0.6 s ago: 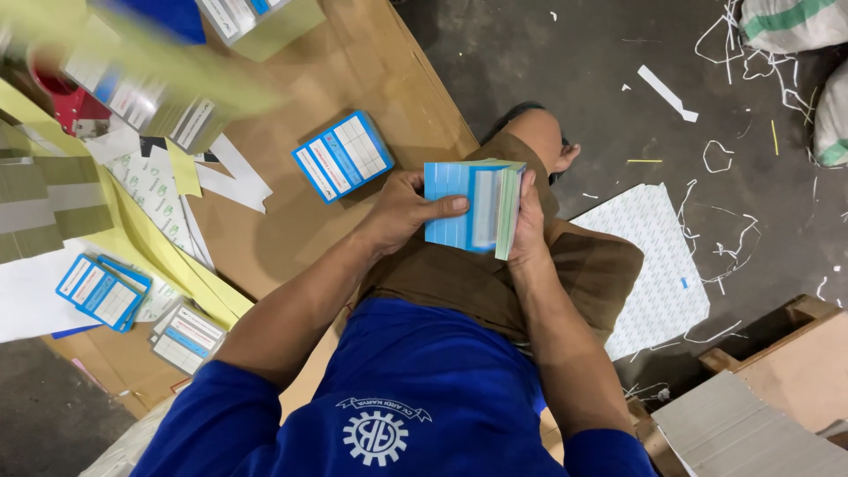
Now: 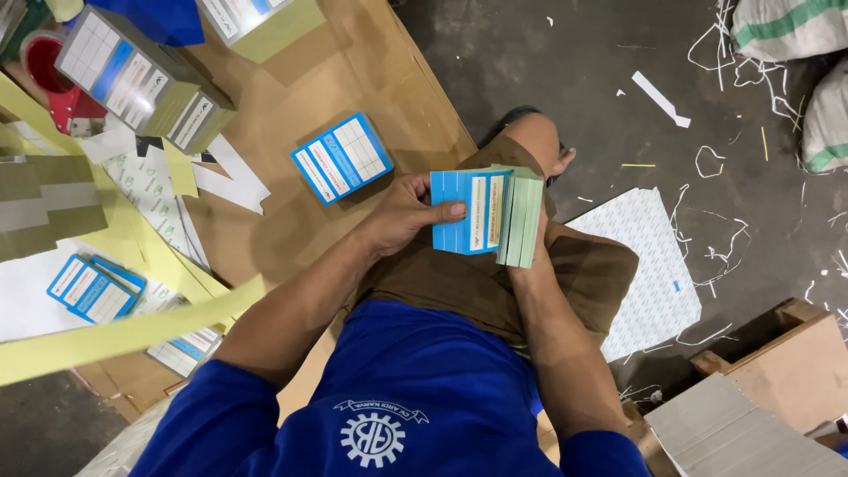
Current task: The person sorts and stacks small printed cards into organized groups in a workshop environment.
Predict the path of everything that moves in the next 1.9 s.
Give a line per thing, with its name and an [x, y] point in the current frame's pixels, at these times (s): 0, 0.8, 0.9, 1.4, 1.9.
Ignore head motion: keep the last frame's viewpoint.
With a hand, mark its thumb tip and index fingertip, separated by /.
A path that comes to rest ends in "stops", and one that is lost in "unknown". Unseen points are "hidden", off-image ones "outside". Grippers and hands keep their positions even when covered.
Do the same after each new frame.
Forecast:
thick stack of blue printed cards with green edges: [488, 213] [499, 220] [503, 216] [507, 219] [511, 209]
left hand: [461, 209]/[467, 194] [450, 212]/[465, 205] [450, 211]/[467, 205] [448, 211]/[467, 205] [425, 180]/[474, 190]
right hand: [538, 180]/[501, 171] [540, 187]/[518, 172] [542, 189]/[519, 174] [557, 214]/[529, 198] [574, 224]/[535, 205]

